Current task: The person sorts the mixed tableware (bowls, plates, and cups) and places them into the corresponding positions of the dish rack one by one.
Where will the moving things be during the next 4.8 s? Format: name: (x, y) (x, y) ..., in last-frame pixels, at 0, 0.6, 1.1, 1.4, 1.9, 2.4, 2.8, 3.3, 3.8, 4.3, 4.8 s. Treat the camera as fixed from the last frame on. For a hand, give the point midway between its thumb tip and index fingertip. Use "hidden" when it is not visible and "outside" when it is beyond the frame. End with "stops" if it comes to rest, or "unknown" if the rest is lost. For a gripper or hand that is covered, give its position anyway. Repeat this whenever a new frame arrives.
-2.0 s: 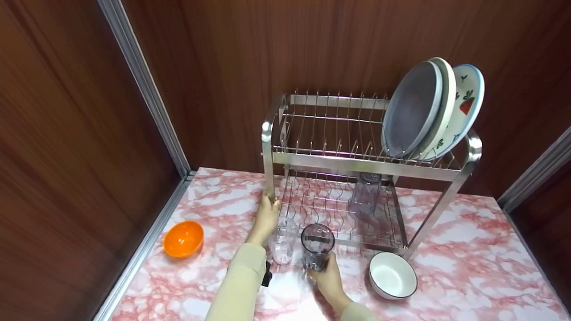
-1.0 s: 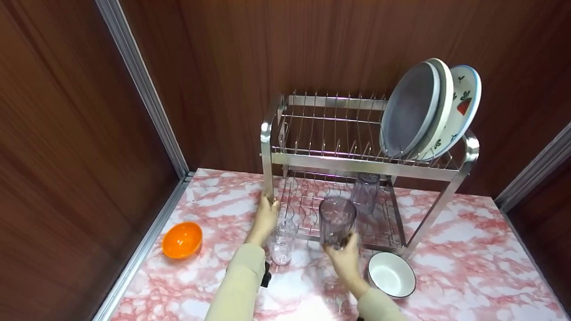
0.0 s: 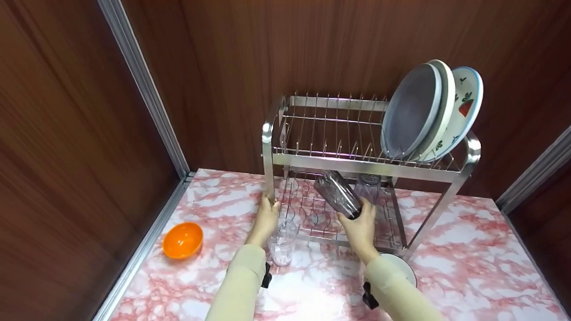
right hand: (353, 202) (352, 194) (353, 189) (351, 186) (347, 185) (349, 182) (350, 182) (350, 180) (368, 196) (427, 214) (430, 202)

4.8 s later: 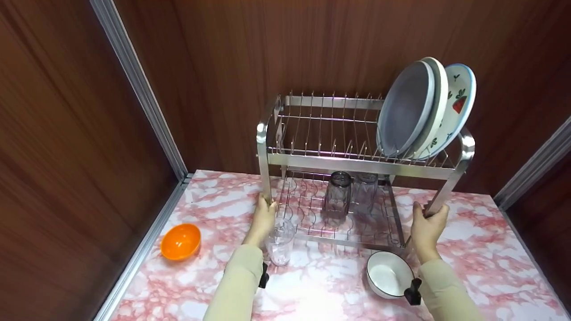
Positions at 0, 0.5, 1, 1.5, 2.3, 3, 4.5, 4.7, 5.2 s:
clear glass tumbler: (281, 242) (281, 242) (281, 242) (281, 242) (279, 239) (286, 244) (303, 228) (304, 223) (305, 212)
left hand: (277, 196) (278, 195) (261, 202) (261, 234) (280, 233) (284, 236) (301, 214) (301, 210) (298, 200)
right hand: (426, 200) (421, 209) stops

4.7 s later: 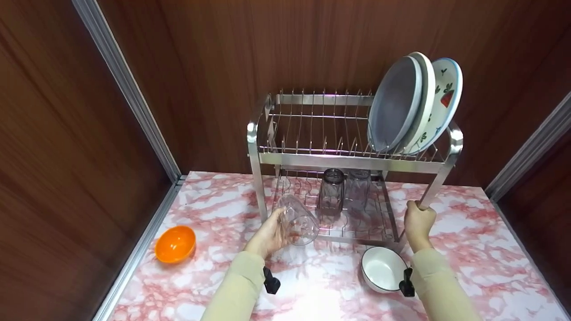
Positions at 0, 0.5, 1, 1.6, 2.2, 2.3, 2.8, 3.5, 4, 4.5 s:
clear glass tumbler: (298, 221) (299, 210) (297, 205) (293, 200) (293, 200) (293, 200) (301, 198) (303, 197) stops
left hand: (295, 209) (292, 198) (291, 194) (289, 192) (294, 191) (296, 190) (303, 189) (303, 189) (303, 186) (301, 193)

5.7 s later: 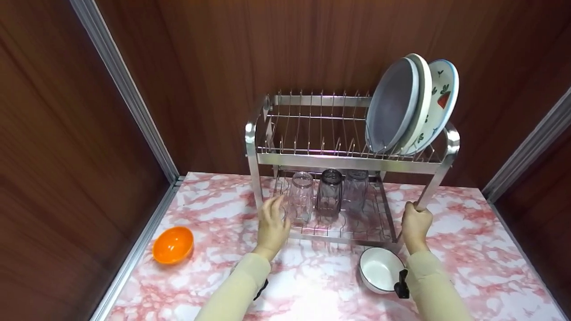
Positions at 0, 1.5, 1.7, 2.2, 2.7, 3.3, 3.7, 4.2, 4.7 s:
white bowl with dark rim: (382, 270) (382, 270) (382, 270) (381, 270) (368, 266) (326, 236) (307, 220) (302, 211) (299, 206)
left hand: (288, 202) (266, 191) stops
right hand: (414, 207) (421, 244) (410, 271) (401, 281) (389, 271) (343, 242) (322, 227) (314, 217) (306, 211)

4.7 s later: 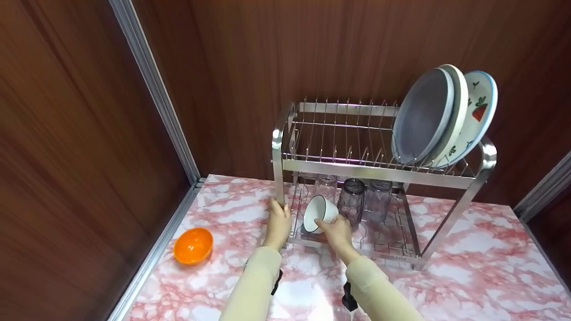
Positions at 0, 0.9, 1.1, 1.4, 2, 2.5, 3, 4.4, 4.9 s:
white bowl with dark rim: (320, 214) (316, 209) (313, 209) (309, 210) (305, 211) stops
right hand: (327, 220) (315, 214) (314, 214) (310, 215) (307, 215) (304, 216) (306, 218) (415, 223) (448, 207)

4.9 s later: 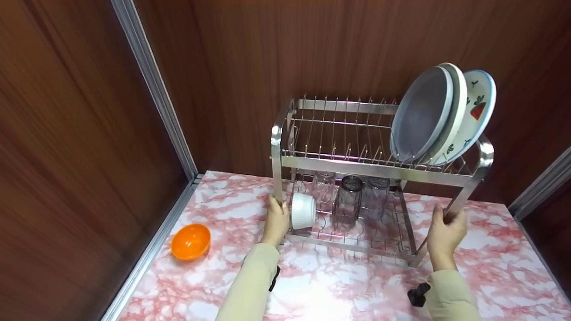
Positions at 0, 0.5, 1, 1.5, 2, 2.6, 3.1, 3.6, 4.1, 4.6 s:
orange bowl: (190, 242) (190, 242) (190, 242) (190, 242) (190, 242) (190, 243) (201, 236) (231, 229) (251, 228) (263, 234)
left hand: (285, 195) (286, 195) (285, 204) (242, 226) (212, 242) (199, 246) (205, 245) (233, 237) (250, 238) (261, 242)
right hand: (445, 205) (440, 210) (442, 212) (442, 213) (442, 212) (442, 213) (443, 212) (442, 213) (442, 211) (433, 222)

